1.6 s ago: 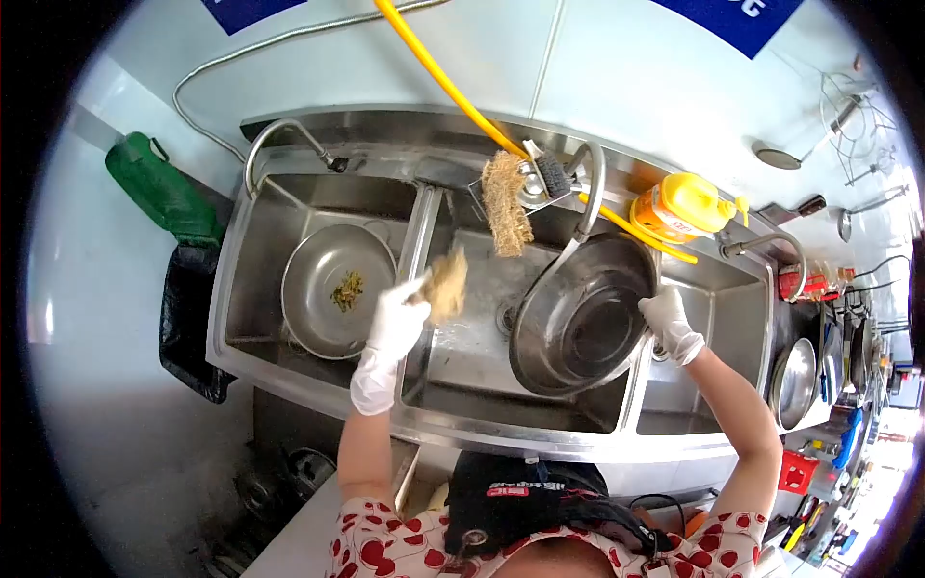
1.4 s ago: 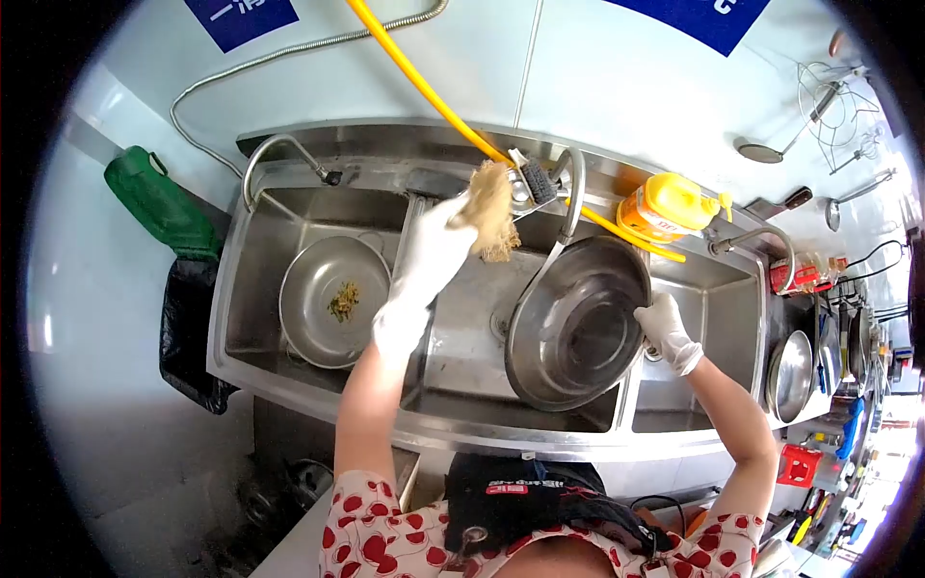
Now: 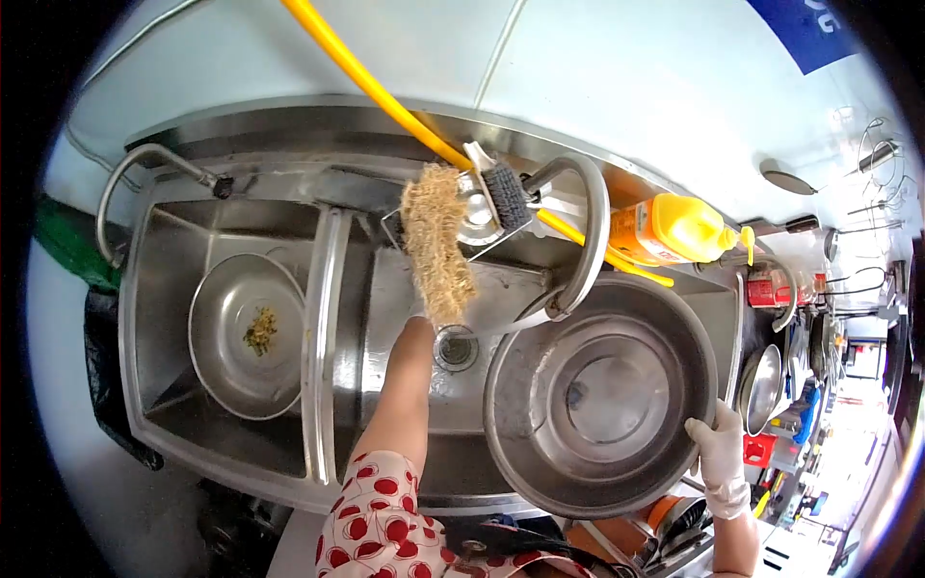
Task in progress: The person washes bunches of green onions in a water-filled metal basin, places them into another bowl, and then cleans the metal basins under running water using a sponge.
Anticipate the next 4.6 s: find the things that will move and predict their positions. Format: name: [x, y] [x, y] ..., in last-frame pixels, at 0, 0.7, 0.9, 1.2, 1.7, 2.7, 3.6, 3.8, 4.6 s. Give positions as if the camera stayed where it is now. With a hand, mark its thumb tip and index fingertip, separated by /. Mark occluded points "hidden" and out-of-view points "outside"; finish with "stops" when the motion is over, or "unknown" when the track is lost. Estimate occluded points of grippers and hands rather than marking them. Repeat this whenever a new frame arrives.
large steel basin: [601, 393] [644, 414] [658, 425] [672, 435] [712, 431] [591, 391] [520, 499] [528, 505] [533, 356]
small tan loofah sponge: hidden [478, 336] [500, 327] hidden hidden [474, 225] stops
left hand: [453, 288]/[450, 277] [470, 308]/[476, 308] [483, 294]/[500, 301] [489, 320]/[503, 347] [488, 244]/[500, 206] [329, 391]/[324, 370] [378, 515]/[333, 512] [400, 514]/[354, 509] [449, 376]/[460, 341]
right hand: [693, 422]/[687, 409] [739, 448]/[736, 422] [750, 459]/[750, 426] [753, 461]/[763, 412] [779, 465]/[806, 416] [689, 401]/[684, 375] [607, 489]/[615, 496] [628, 502]/[622, 497] [631, 448]/[636, 444]

